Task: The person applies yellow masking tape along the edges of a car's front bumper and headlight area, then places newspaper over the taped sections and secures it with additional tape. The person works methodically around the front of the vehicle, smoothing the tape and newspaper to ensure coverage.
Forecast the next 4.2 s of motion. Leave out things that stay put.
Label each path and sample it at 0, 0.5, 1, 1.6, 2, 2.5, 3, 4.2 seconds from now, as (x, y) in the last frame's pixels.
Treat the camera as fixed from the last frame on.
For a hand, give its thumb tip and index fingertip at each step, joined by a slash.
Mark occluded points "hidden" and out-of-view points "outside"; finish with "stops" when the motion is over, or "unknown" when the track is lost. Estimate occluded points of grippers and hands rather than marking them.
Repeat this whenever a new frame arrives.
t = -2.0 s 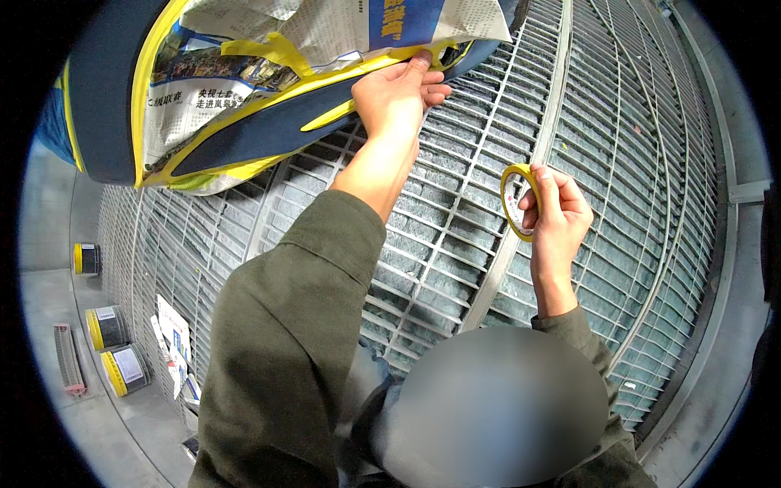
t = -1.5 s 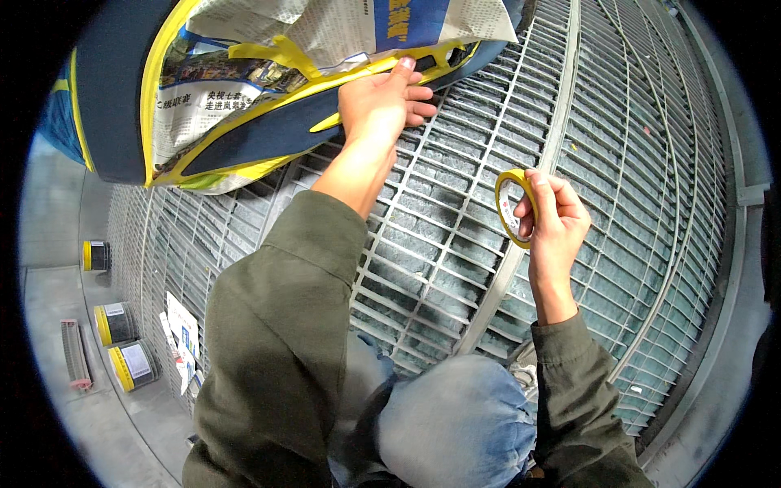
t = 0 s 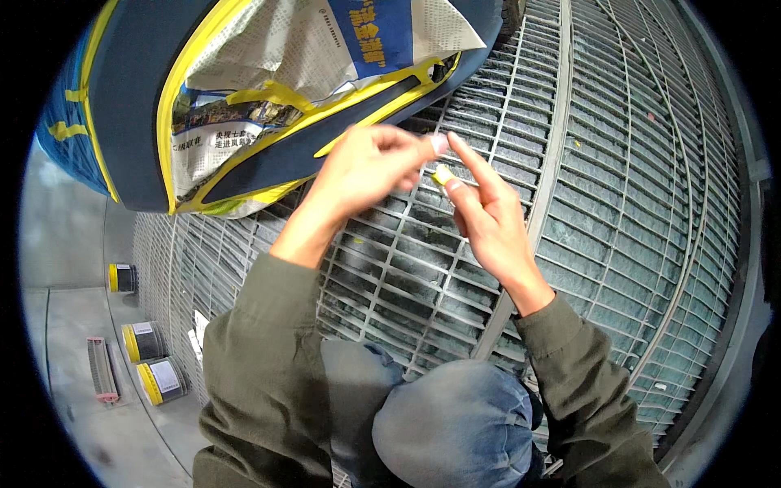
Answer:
yellow masking tape roll: (444, 181) (433, 170) (465, 111) (463, 68) (462, 73) (464, 80) (441, 100) (415, 149)
left hand: (438, 150)/(425, 157) (387, 147)/(381, 144) (369, 115)/(366, 111) (393, 125)/(374, 90) (391, 136)/(371, 88) (394, 134)/(371, 86) (396, 136)/(368, 93) (399, 144)/(396, 126)
right hand: (451, 184)/(448, 153) (430, 154)/(425, 155) (397, 119)/(421, 103) (395, 82)/(405, 81) (391, 81)/(405, 80) (396, 78)/(423, 82) (396, 76)/(413, 90) (421, 158)/(433, 109)

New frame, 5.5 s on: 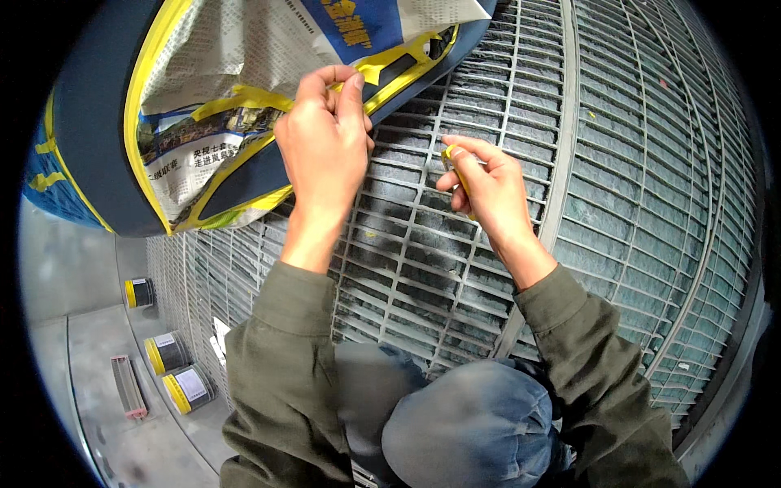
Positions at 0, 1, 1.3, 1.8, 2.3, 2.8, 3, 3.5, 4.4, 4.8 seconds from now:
yellow masking tape roll: (459, 173) (467, 196) (467, 196) (463, 196) (463, 204) (471, 204) (504, 144) (497, 17) (492, 28) (499, 11)
newspaper sheet with blue banner: (293, 43) (291, 29) (293, 25) (294, 25) (288, 28) (291, 21) (292, 11) (355, 25) outside outside
left hand: (360, 78)/(354, 80) (366, 61)/(342, 50) (359, 58)/(342, 59) (358, 56)/(350, 60) (359, 66)/(351, 69) (336, 60)/(336, 57) (326, 48)/(312, 45) outside outside (390, 5)/outside
right hand: (457, 150)/(443, 144) (473, 180)/(459, 177) (475, 184)/(461, 182) (469, 188)/(456, 186) (471, 192)/(456, 191) (478, 195)/(464, 190) (507, 143)/(500, 119) (439, 34)/(441, 35) (437, 22)/(426, 29) (425, 18)/(425, 12)

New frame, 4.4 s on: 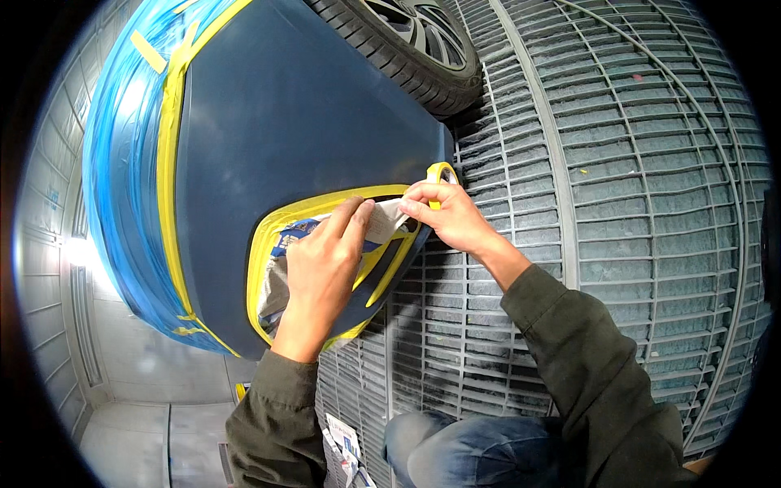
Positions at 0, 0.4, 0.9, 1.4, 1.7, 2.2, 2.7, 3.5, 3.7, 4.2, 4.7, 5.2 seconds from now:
yellow masking tape roll: (442, 182) (437, 170) (442, 174) (474, 203) (421, 262) (414, 225) hidden hidden hidden hidden hidden hidden
newspaper sheet with blue banner: (320, 234) (300, 242) (311, 242) (318, 252) stops
left hand: (362, 226)/(367, 207) (363, 220)/(366, 206) (355, 273)/(348, 227) (395, 247)/(398, 210) (390, 276)/(386, 250) (313, 240)/(306, 242) (299, 216)/(284, 237) (341, 257)/(347, 219) (355, 253)/(360, 214) (383, 243)/(386, 204) (401, 239)/(404, 203) (401, 239)/(404, 210)
right hand: (401, 205)/(400, 208) (388, 213)/(390, 202) (382, 203)/(396, 202) (453, 206)/(460, 176) (425, 284)/(417, 209) (382, 241)/(388, 229) (355, 202)/(372, 203) (416, 191)/(422, 194) (409, 188)/(419, 191) (422, 186)/(427, 191) (421, 188)/(429, 193) (418, 193)/(425, 200)

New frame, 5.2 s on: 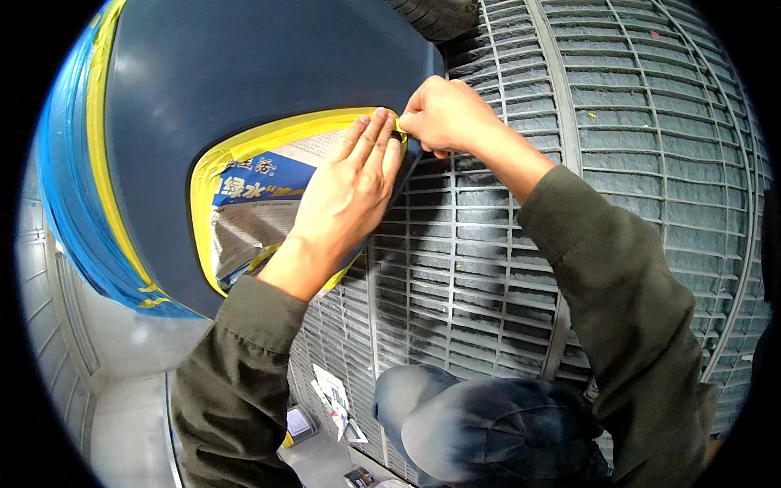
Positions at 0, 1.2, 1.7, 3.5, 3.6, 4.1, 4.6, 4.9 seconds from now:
yellow masking tape roll: hidden (427, 244) (431, 202) (468, 265) (469, 265) (469, 256) (426, 204) (445, 128)
left hand: (384, 172)/(387, 137) (404, 228)/(402, 230) (388, 194)/(380, 191) (401, 161)/(392, 193) (400, 158)/(392, 190) (373, 158)/(381, 184) (393, 202)/(396, 200) (351, 189)/(350, 186)
right hand: (406, 119)/(414, 127) (426, 244)/(418, 214) (419, 194)/(424, 200) (465, 231)/(452, 234) (465, 233)/(452, 236) (465, 239)/(450, 234) (412, 215)/(407, 180) (419, 158)/(428, 154)

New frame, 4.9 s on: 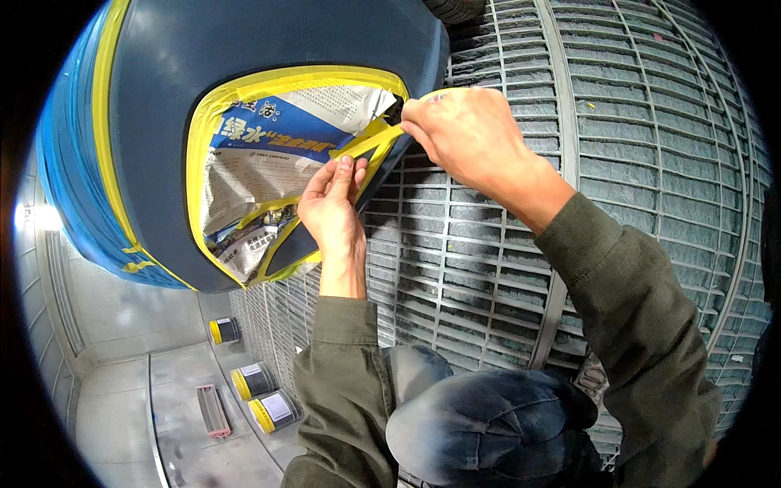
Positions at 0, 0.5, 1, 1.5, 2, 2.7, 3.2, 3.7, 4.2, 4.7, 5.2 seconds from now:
yellow masking tape roll: (442, 100) hidden hidden hidden (459, 149) hidden hidden (442, 201) (464, 243) (473, 254) (464, 252)
left hand: (342, 160)/(341, 158) (350, 143)/(358, 153) (374, 118)/(384, 140) (382, 108)/(391, 135) (411, 123)/(411, 151) (371, 123)/(361, 123) (377, 129)/(359, 143) (382, 134)/(369, 153) (383, 137)/(373, 164) (394, 133)/(381, 159) (362, 123)/(359, 150)
right hand: (415, 127)/(423, 125) (406, 104)/(413, 104) (404, 107)/(412, 105) (437, 63)/(438, 68) (450, 151)/(442, 132) (398, 144)/(398, 152) (394, 135)/(398, 142) (442, 163)/(430, 170) (464, 209)/(450, 216) (470, 223)/(456, 231) (460, 224)/(447, 232)

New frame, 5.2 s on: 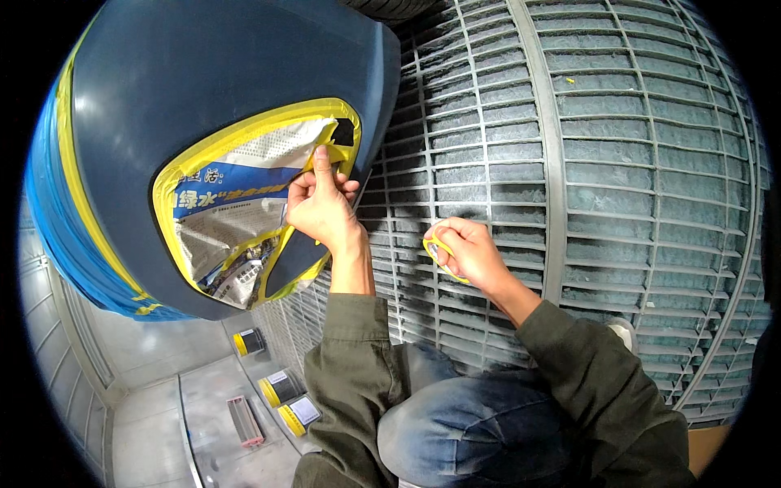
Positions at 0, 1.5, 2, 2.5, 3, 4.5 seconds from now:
yellow masking tape roll: (445, 259) hidden (410, 196) (450, 251) (439, 267) (434, 246)
left hand: (318, 149)/(321, 175) (328, 142)/(317, 167) (358, 143)/(347, 168) (328, 147)/(321, 174) (318, 144)/(312, 172) (326, 151)/(322, 177)
right hand: (437, 230)/(426, 240) (356, 146)/(366, 152) (399, 156)/(392, 169) (442, 214)/(429, 223) (435, 233)/(420, 241) (428, 230)/(413, 231)

